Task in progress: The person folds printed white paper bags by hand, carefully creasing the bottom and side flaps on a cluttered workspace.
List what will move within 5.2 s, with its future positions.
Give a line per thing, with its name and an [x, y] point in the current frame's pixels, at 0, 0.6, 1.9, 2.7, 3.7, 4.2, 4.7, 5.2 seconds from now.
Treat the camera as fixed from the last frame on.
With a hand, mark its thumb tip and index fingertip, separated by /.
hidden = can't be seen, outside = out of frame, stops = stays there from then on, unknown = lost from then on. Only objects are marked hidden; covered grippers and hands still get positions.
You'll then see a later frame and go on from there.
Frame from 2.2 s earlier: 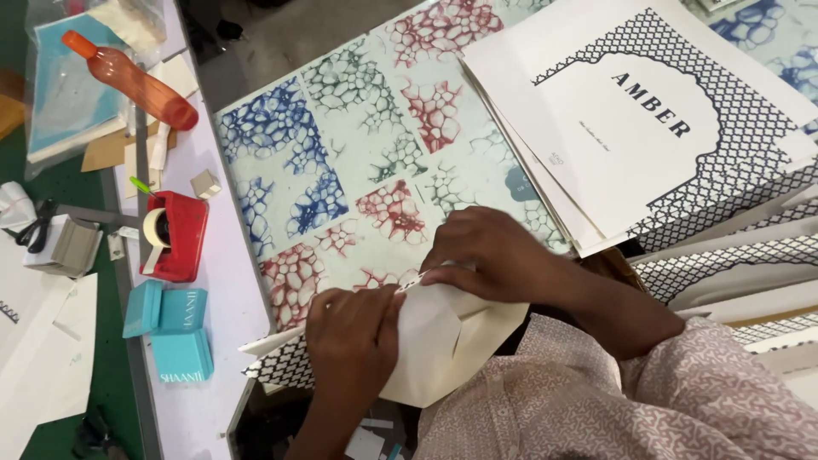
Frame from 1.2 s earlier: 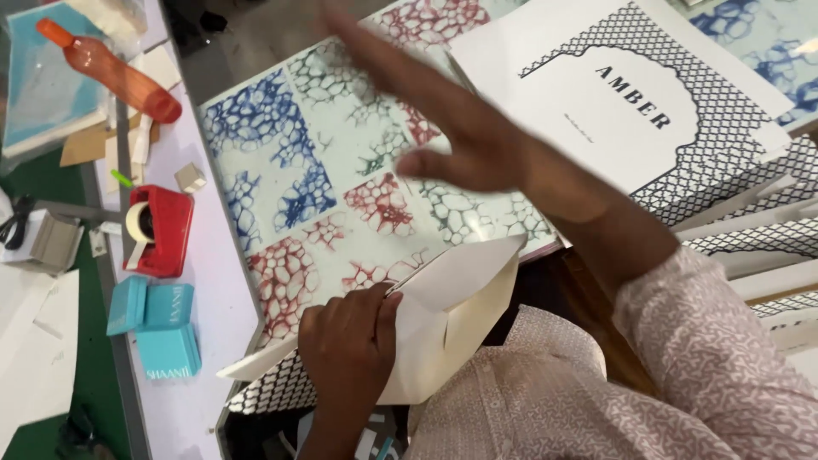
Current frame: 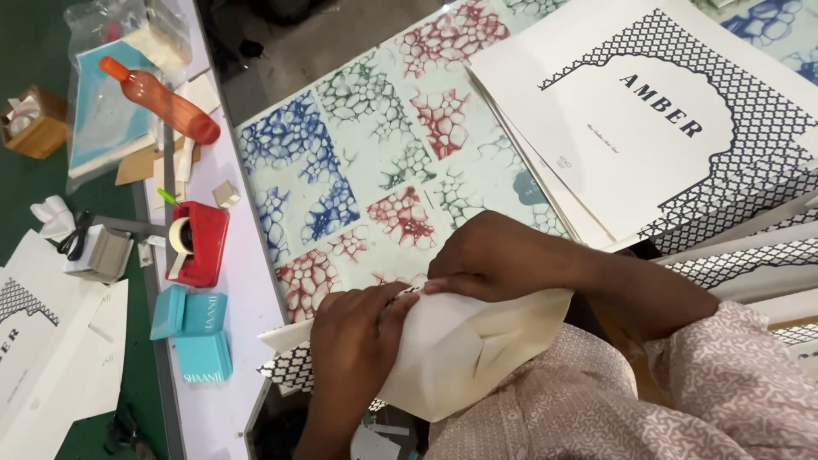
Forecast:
white AMBER paper bag with black lattice print: [428, 348] [443, 353] [437, 349] [411, 275] [425, 267] [412, 240] [405, 232] [407, 239]
left hand: [411, 298]/[406, 291] [431, 297]/[425, 291] [428, 311]/[419, 302] [376, 189]/[363, 190] [385, 194]/[380, 195] [343, 217]/[336, 216] [340, 206]/[323, 194] [393, 197]/[353, 184]
right hand: [431, 293]/[453, 286] [448, 284]/[455, 281] [482, 301]/[476, 275] [408, 163]/[413, 157] [473, 215]/[471, 188] [448, 275]/[440, 252] [444, 243]/[445, 235] [450, 231]/[439, 207]

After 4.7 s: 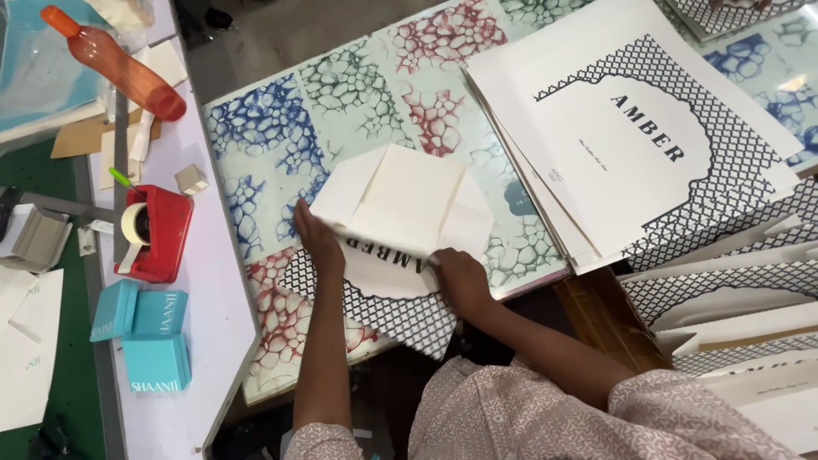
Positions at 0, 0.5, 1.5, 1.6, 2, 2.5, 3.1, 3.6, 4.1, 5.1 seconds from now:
white AMBER paper bag with black lattice print: [390, 249] [390, 256] [382, 275] [381, 277] [381, 276] [373, 277] [372, 279] [371, 280] [374, 278] [372, 247]
left hand: [321, 216]/[304, 201] [378, 210]/[336, 193] [390, 209]/[373, 185] [388, 210]/[374, 186] [382, 208]/[370, 185] [374, 204]/[367, 185] [389, 216]/[360, 193] [381, 217]/[366, 198] [384, 215]/[370, 199] [442, 255]/[413, 233]
right hand: [430, 264]/[432, 256] [437, 251]/[428, 227] [471, 259]/[476, 227] [468, 262]/[465, 225] [465, 279]/[471, 256] [422, 269]/[419, 221] [405, 246]/[400, 232] [334, 155]/[339, 165] [414, 270]/[407, 227] [444, 253]/[447, 229]

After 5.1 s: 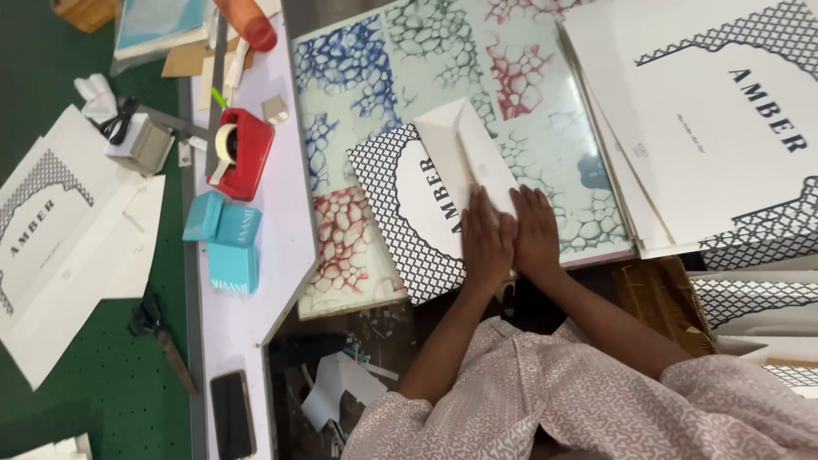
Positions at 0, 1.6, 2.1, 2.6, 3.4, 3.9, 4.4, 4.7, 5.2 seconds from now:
white AMBER paper bag with black lattice print: [722, 121] [722, 121] [722, 121] [722, 121] [594, 213] [571, 214] [577, 229] [578, 219] [546, 211]
left hand: [508, 217]/[481, 190] [517, 295]/[515, 274] [516, 296]/[513, 275] [515, 297]/[513, 276] [521, 239]/[517, 209] [495, 161]/[471, 128] [477, 147]/[463, 142] [461, 153]/[445, 170] [492, 287]/[466, 252]

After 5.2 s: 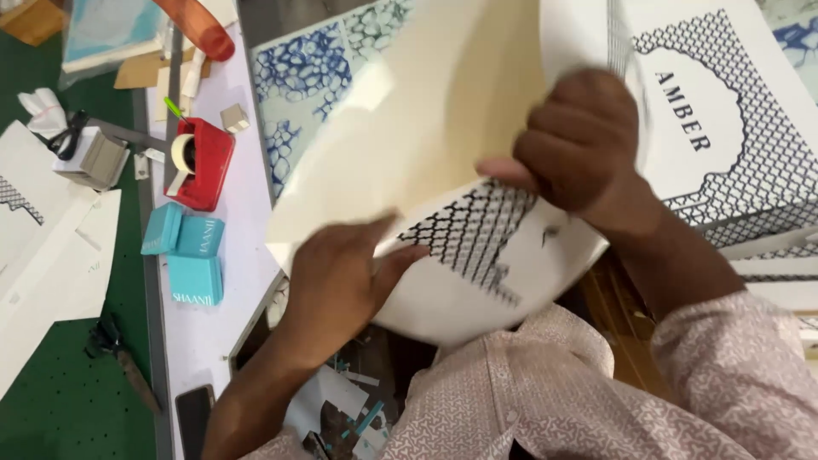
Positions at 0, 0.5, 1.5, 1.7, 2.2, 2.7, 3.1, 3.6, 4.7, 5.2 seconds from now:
white AMBER paper bag with black lattice print: [460, 179] [464, 165] [541, 141] [565, 138] [569, 218] [509, 139] [437, 209] [415, 210] [412, 189] [393, 188]
left hand: [427, 259]/[405, 229] [460, 320]/[441, 280] [438, 288]/[438, 269] [440, 294]/[439, 275] [451, 328]/[452, 318] [456, 316]/[422, 296] [423, 323]/[427, 318] [361, 296]/[352, 289] [355, 309]/[305, 302] [358, 327]/[340, 311]
right hand: [474, 186]/[528, 172] [409, 329]/[423, 295] [407, 307]/[419, 285] [427, 332]/[451, 282] [421, 340]/[426, 320] [414, 350]/[434, 315] [429, 368]/[438, 352] [462, 348]/[433, 341] [509, 225]/[510, 190] [553, 224]/[547, 189]

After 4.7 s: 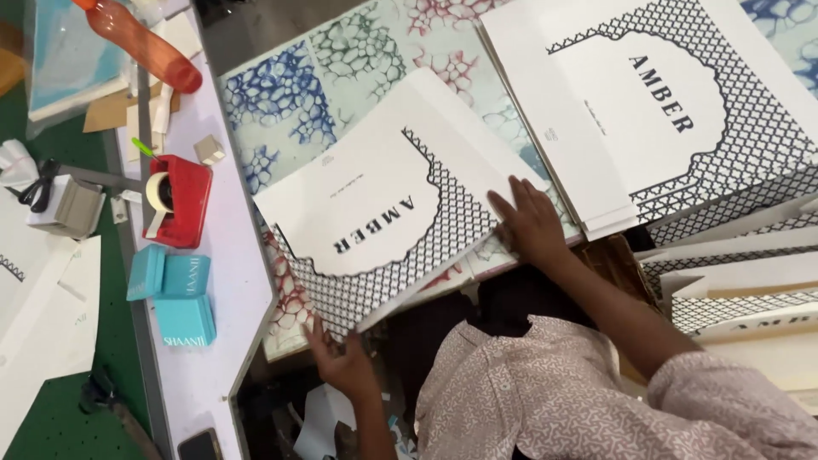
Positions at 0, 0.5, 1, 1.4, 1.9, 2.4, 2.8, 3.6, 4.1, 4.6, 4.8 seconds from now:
white AMBER paper bag with black lattice print: [390, 204] [367, 207] [401, 205] [413, 199] [416, 192] [400, 199] [400, 200] [403, 199] [403, 199] [414, 216] [406, 212]
left hand: [352, 328]/[302, 327] [357, 346]/[338, 332] [342, 343]/[319, 308] [356, 327]/[333, 286] [391, 302]/[350, 260] [384, 279]/[341, 259] [382, 282]/[340, 261] [328, 188]/[283, 187] [325, 184]/[292, 173] [323, 186]/[286, 178] [319, 182]/[282, 175]
right hand: [495, 227]/[492, 193] [537, 221]/[526, 188] [555, 226]/[533, 195] [550, 240]/[534, 207] [544, 232]/[532, 202] [534, 233]/[521, 197] [485, 198]/[494, 161] [480, 200]/[496, 162] [447, 125]/[466, 88] [447, 122]/[473, 86] [447, 134]/[471, 100]

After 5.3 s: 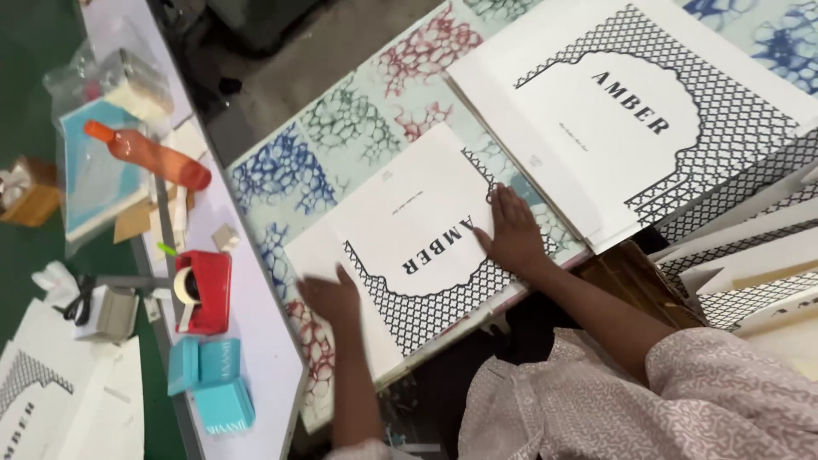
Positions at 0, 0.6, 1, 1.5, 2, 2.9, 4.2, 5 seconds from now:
left hand: [338, 266]/[302, 275] [368, 369]/[346, 371] [353, 388]/[360, 373] [351, 388]/[360, 367] [363, 393]/[363, 385] [367, 389]/[374, 380] [370, 342]/[373, 335] [369, 252]/[336, 243]
right hand: [476, 229]/[498, 188] [490, 234]/[500, 193] [519, 210]/[518, 196] [551, 218]/[547, 228] [564, 220]/[567, 239] [553, 227]/[559, 244] [480, 224]/[485, 218] [457, 258]/[451, 216]

